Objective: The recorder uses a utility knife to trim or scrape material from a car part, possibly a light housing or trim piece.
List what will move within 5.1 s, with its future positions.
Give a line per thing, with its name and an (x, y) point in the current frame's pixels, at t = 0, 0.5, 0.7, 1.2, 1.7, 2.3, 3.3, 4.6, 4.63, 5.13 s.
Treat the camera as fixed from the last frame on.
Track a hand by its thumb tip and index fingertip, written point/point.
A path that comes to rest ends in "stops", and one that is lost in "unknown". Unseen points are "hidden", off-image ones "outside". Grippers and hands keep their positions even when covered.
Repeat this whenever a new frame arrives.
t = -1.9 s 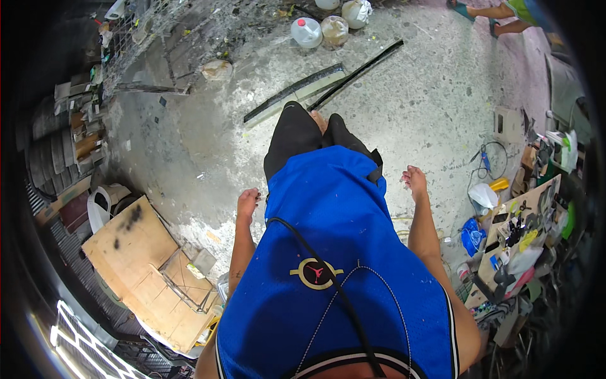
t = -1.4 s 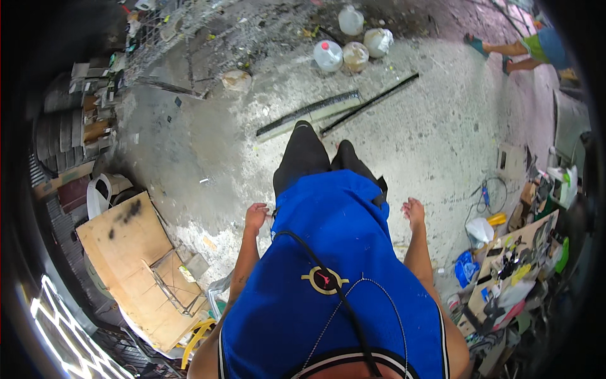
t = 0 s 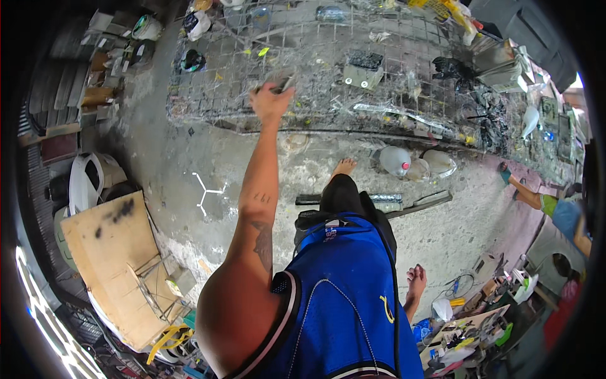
grey molded part with black carbon lining and red lettering: (276, 83) (357, 107) (372, 128) (346, 167) (346, 161) (349, 170) (342, 194) (340, 203) (340, 203) (339, 191)
left hand: (293, 89)/(274, 86) (298, 115)/(338, 100) (318, 129)/(359, 114) (330, 149)/(368, 157) (326, 134)/(368, 146) (327, 136)/(373, 153) (328, 183)/(351, 183) (343, 187)/(377, 180) (344, 186)/(376, 179) (311, 170)/(378, 174)
right hand: (417, 266)/(415, 264) (423, 214)/(428, 203) (416, 208)/(425, 186) (369, 215)/(368, 190) (380, 215)/(386, 191) (380, 211)/(385, 188) (376, 229)/(375, 213) (363, 226)/(396, 197) (362, 226)/(395, 197) (377, 214)/(434, 196)

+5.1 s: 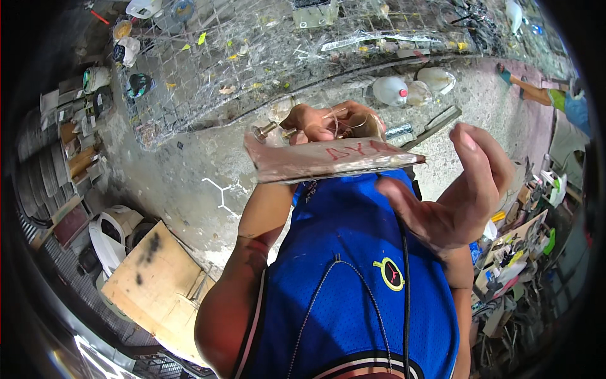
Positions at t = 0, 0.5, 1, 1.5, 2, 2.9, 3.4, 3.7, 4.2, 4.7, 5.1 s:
grey molded part with black carbon lining and red lettering: (333, 155) (350, 165) (358, 154) (367, 152) (363, 144) (310, 113) (316, 98) (316, 105) (315, 144) (315, 167) (317, 159)
left hand: (289, 142)/(374, 116) (344, 148)/(363, 134) (324, 144)/(354, 135) (343, 137)/(366, 136) (325, 129)/(344, 124) (266, 111)/(342, 81) (276, 106)/(332, 78) (264, 114)/(324, 79) (280, 109)/(350, 100) (281, 156)/(346, 116) (284, 153)/(352, 119)
right hand: (391, 172)/(466, 130) (383, 176)/(394, 131) (392, 171)/(405, 119) (398, 171)/(402, 115) (385, 163)/(397, 115) (432, 142)/(442, 147) (422, 144)/(429, 144) (414, 149)/(421, 150) (408, 153)/(416, 154) (402, 153)/(410, 150) (399, 150)/(407, 149)

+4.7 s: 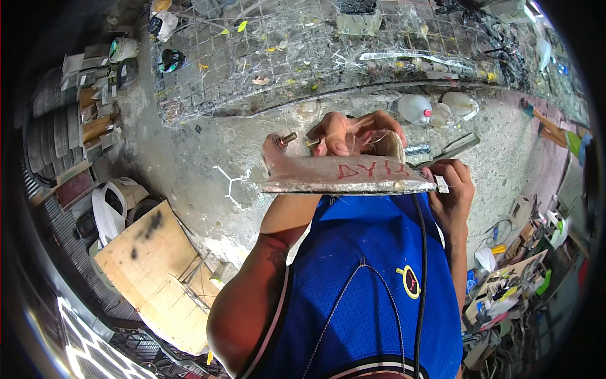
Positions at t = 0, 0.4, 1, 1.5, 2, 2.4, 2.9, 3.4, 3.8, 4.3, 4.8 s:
grey molded part with black carbon lining and red lettering: (345, 170) (345, 160) (350, 138) (367, 151) (363, 156) (349, 136) (335, 109) (292, 89) (292, 32) (305, 17) (304, 22)
left hand: (315, 153)/(381, 126) (318, 151)/(386, 130) (333, 131)/(387, 131) (337, 143)/(347, 144) (341, 145)/(337, 143) (317, 133)/(329, 125) (306, 111)/(363, 90) (277, 118)/(299, 104) (294, 218)/(305, 222) (324, 233)/(328, 228) unknown
right hand: (425, 170)/(433, 169) (423, 167)/(430, 167) (417, 178)/(425, 158) (383, 198)/(384, 176) (397, 194)/(398, 168) (411, 189)/(415, 175) (423, 153)/(433, 122) (328, 76)/(334, 72) (313, 37)/(315, 32) (318, 29)/(315, 25) outside

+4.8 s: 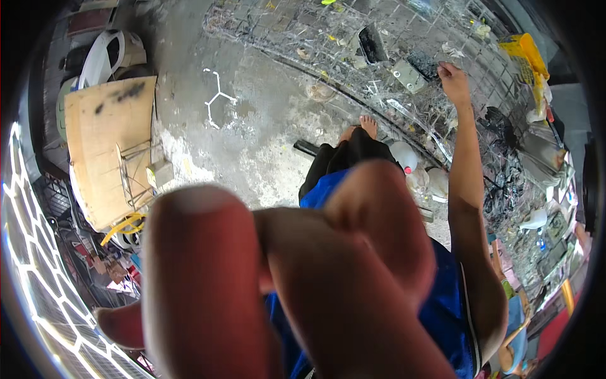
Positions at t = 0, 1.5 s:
grey molded part with black carbon lining and two bolts: (418, 71) (428, 117)
left hand: outside/(270, 333) (406, 129)/(386, 75)
right hand: (441, 66)/(443, 58) (472, 142)/(477, 131)

